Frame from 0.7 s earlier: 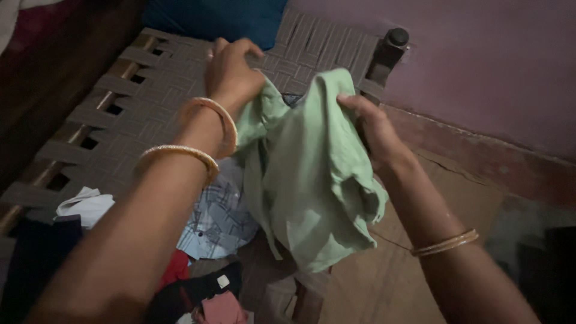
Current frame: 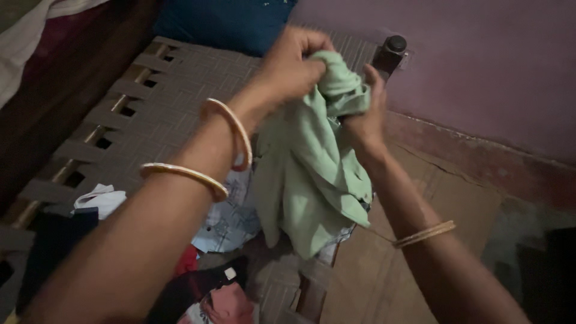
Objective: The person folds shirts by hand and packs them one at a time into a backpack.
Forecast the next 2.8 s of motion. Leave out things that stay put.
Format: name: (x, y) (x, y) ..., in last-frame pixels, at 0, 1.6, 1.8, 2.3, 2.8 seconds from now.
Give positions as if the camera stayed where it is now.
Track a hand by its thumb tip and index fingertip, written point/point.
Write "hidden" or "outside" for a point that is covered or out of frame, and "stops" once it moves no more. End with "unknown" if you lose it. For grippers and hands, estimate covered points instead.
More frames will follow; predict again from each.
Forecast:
light green shirt: (313, 157) (348, 92) (348, 135) (306, 175) (305, 183)
right hand: (341, 103)/(354, 81) outside (442, 7)/outside (363, 126)/(356, 122) (356, 147)/(364, 130)

